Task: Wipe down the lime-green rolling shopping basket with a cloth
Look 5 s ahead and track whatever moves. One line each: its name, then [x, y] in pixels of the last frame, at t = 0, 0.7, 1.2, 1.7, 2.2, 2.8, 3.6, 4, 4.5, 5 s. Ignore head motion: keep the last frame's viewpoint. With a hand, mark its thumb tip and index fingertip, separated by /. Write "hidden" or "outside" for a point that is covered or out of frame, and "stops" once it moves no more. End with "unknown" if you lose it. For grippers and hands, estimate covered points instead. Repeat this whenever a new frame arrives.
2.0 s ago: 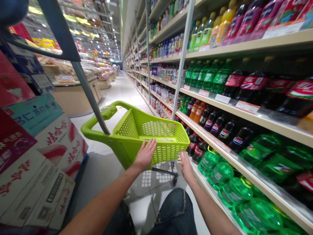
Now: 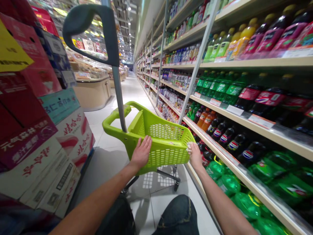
lime-green rolling shopping basket: [153, 142] [153, 141] [156, 137] [158, 133] [158, 136] [155, 135] [153, 138] [155, 136] stops
white cleaning cloth: hidden [164, 142] [160, 138] [152, 135] [160, 133] [171, 132] [166, 132] [145, 127] [141, 125] [145, 125]
left hand: [147, 152]/[152, 140] [152, 153]/[155, 140] [125, 134]/[126, 126] [138, 135]/[136, 128] [148, 140]/[147, 127] [144, 132]/[145, 123] [168, 137]/[169, 128] [144, 130]/[147, 122] [139, 130]/[144, 122] [142, 130]/[147, 122]

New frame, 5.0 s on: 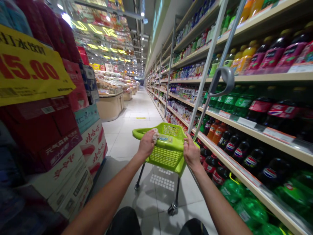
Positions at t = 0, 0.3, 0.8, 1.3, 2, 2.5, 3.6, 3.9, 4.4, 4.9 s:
white cleaning cloth: [156, 136] [166, 138] [186, 146] [177, 141] [160, 137] [158, 137] [182, 146] [157, 136] [148, 133] [148, 133]
left hand: [153, 140]/[158, 133] [162, 143]/[167, 137] [183, 150]/[188, 145] [172, 147]/[177, 142] [158, 141]/[162, 135] [155, 142]/[160, 135] [177, 149]/[182, 143] [156, 141]/[160, 134] [148, 138]/[151, 131] [148, 136]/[152, 132]
right hand: [186, 142]/[186, 133] [189, 143]/[190, 134] [196, 143]/[199, 133] [186, 146]/[187, 136] [181, 149]/[184, 138] [182, 149]/[185, 138] [185, 149]/[187, 138] [185, 150]/[187, 138] [184, 151]/[185, 139] [186, 149]/[187, 138]

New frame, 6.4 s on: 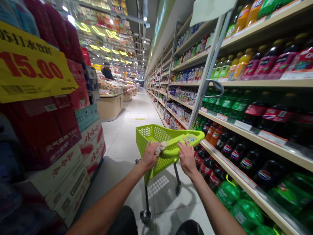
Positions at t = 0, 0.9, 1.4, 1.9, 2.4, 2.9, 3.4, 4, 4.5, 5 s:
lime-green rolling shopping basket: [161, 145] [159, 151] [163, 155] stops
white cleaning cloth: [160, 148] [183, 154] [167, 153] [142, 151] [131, 150] [145, 151] [145, 150] [152, 151] [154, 153] [186, 153]
left hand: [159, 150]/[163, 145] [177, 159]/[183, 152] [166, 158]/[171, 152] [141, 156]/[145, 149] [132, 154]/[134, 148] [143, 157]/[148, 150] [144, 155]/[149, 149] [150, 158]/[155, 151] [151, 159]/[156, 152] unknown
right hand: [181, 151]/[177, 144] [201, 153]/[197, 147] [195, 156]/[192, 151] [185, 158]/[183, 152] [186, 159]/[184, 152] [188, 158]/[185, 152] [189, 158]/[186, 153] [190, 159]/[188, 152] [190, 159]/[188, 152] [183, 163]/[186, 149]

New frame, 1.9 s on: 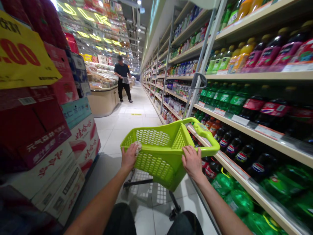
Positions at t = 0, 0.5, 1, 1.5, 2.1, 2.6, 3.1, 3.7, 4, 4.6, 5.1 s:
white cleaning cloth: [138, 148] [126, 147] [141, 148] [142, 147] [148, 147] [151, 150] [185, 149] [185, 152] [181, 159] [178, 167] [192, 170]
left hand: [137, 153]/[142, 146] [127, 151]/[130, 144] [139, 154]/[145, 147] [141, 152]/[145, 145] [147, 154]/[152, 147] [147, 156]/[153, 149] unknown
right hand: [183, 154]/[181, 148] [184, 155]/[182, 148] [186, 154]/[183, 148] [187, 154]/[184, 149] [188, 154]/[186, 148] [188, 155]/[186, 148] [181, 159]/[184, 145] [192, 156]/[186, 147] [185, 163]/[183, 155] [184, 169]/[183, 164] [196, 171]/[190, 161]

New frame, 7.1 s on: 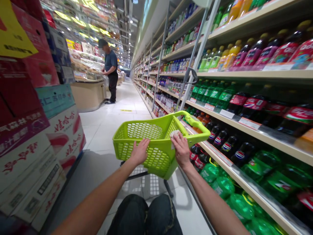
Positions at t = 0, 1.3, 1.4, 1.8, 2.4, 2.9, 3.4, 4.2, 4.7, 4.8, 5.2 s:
lime-green rolling shopping basket: [154, 142] [152, 142] [152, 141] [152, 140] [158, 141] [157, 140] [157, 138] [159, 136] stops
white cleaning cloth: [175, 136] [119, 141] [119, 144] [132, 140] [147, 152] [158, 141] [167, 142] [195, 129] [208, 128] [198, 129] [199, 129]
left hand: [144, 153]/[149, 140] [107, 152]/[114, 138] [105, 153]/[113, 138] [114, 153]/[122, 139] [129, 151]/[137, 140] [137, 151]/[145, 140] [147, 150]/[156, 140] [153, 152]/[160, 140] [153, 153]/[159, 140] stops
right hand: [174, 149]/[168, 144] [121, 154]/[115, 152] [118, 155]/[113, 154] [133, 152]/[127, 150] [147, 157]/[142, 155] [159, 154]/[153, 150] [168, 153]/[162, 150] [196, 138]/[189, 132] [204, 137]/[198, 129] [199, 139]/[193, 133] [199, 137]/[193, 131]

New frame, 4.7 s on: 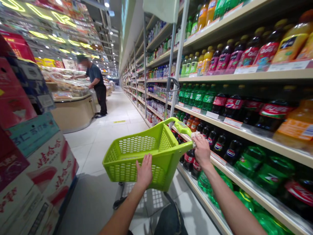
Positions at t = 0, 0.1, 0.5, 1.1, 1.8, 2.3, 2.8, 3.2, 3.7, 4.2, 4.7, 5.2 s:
lime-green rolling shopping basket: [146, 154] [148, 157] [147, 155] [148, 154] [149, 152] [151, 150] [151, 149] [154, 148] [153, 146] stops
white cleaning cloth: [195, 136] [186, 138] [187, 138] [191, 138] [172, 142] [176, 140] [171, 143] [165, 145] [154, 153] [152, 161] [151, 163] [148, 162]
left hand: [147, 172]/[152, 156] [147, 172]/[151, 156] [146, 170]/[149, 155] [145, 171]/[147, 156] [141, 172]/[142, 157] [137, 173]/[137, 158] [135, 176]/[137, 160] [128, 179]/[129, 163] [138, 181]/[138, 164] [137, 177]/[142, 165] [131, 175]/[137, 164] [133, 176]/[140, 165]
right hand: [193, 145]/[187, 139] [189, 149]/[182, 144] [188, 147]/[182, 141] [189, 146]/[183, 142] [174, 149]/[168, 145] [174, 149]/[169, 144] [172, 151]/[166, 146] [165, 153]/[159, 149] [156, 157]/[149, 154] [157, 167]/[148, 162] [154, 171]/[147, 166] [151, 171]/[145, 167]

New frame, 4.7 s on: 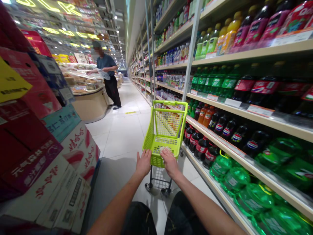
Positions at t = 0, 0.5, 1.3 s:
white cleaning cloth: [164, 151] [161, 150] [181, 151]
right hand: [167, 159]/[160, 153] [164, 159]/[158, 154] [186, 162]/[178, 156]

